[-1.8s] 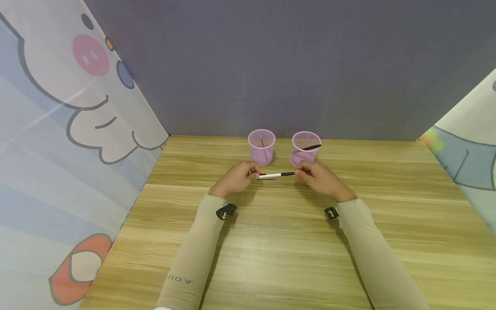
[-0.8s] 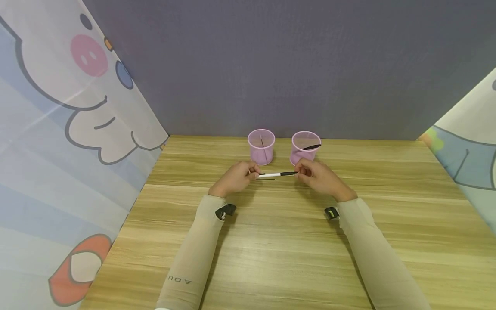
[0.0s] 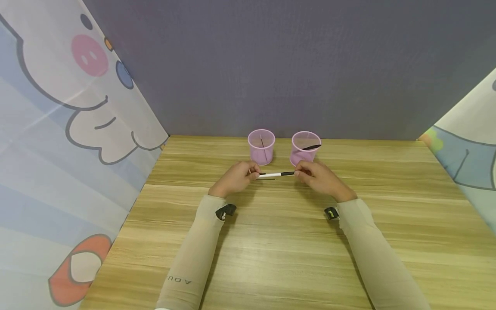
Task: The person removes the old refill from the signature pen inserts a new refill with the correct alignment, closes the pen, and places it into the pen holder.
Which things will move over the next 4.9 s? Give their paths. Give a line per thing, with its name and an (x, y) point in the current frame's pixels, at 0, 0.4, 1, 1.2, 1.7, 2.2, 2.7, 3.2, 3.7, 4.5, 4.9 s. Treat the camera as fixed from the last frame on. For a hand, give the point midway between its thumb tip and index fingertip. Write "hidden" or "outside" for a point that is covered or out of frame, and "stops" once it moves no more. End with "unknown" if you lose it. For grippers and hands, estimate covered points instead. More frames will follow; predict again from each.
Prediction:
white pen barrel with black clip: (269, 175) (269, 175) (270, 174) (270, 174) (271, 172) (271, 169) (272, 167) (274, 164) (277, 162) (282, 159) (289, 154)
black pen grip section with refill: (289, 173) (289, 173) (290, 173) (290, 172) (291, 171) (291, 169) (292, 166) (295, 163) (299, 160) (306, 156) (313, 152)
left hand: (259, 176) (259, 175) (260, 175) (261, 174) (261, 172) (260, 170) (262, 166) (264, 165) (264, 163) stops
right hand: (298, 176) (298, 176) (300, 176) (300, 175) (301, 175) (301, 172) (302, 171) (305, 167) (309, 163) (316, 159) (326, 155)

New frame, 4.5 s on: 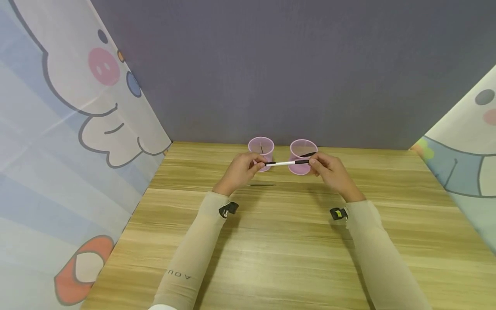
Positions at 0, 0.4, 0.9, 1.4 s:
white pen barrel with black clip: (281, 164) (287, 160) (306, 147) hidden
black pen grip section with refill: (303, 162) (310, 158) (329, 148) hidden
left hand: (266, 165) (262, 165) (253, 161) unknown
right hand: (312, 164) (321, 160) (340, 151) unknown

